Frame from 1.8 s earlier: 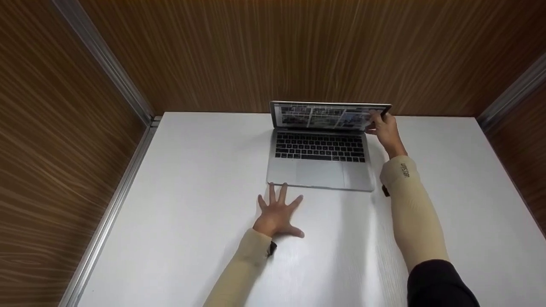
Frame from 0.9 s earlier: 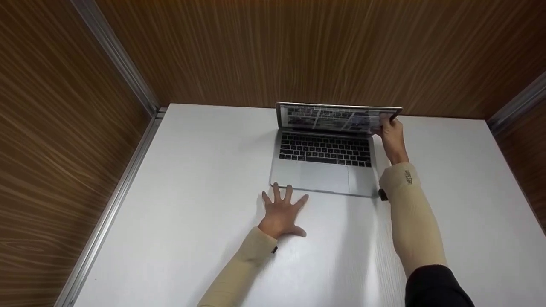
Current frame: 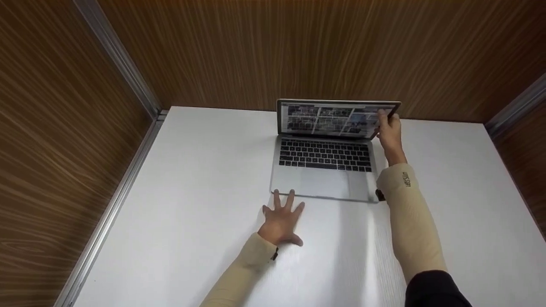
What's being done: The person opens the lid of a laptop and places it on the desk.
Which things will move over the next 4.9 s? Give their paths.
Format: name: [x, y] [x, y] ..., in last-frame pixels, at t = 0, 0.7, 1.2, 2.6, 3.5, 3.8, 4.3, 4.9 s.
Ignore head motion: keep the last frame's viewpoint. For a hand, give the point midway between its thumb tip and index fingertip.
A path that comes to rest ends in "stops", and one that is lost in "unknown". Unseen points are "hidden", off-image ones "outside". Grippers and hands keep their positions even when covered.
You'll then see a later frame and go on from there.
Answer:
silver laptop: [328, 149] [326, 148] [326, 148] [327, 147] [326, 142] [327, 142] [326, 139] [326, 137]
right hand: [386, 111] [389, 113] [388, 115] [381, 123] [381, 114] [379, 116] [372, 121] [369, 128]

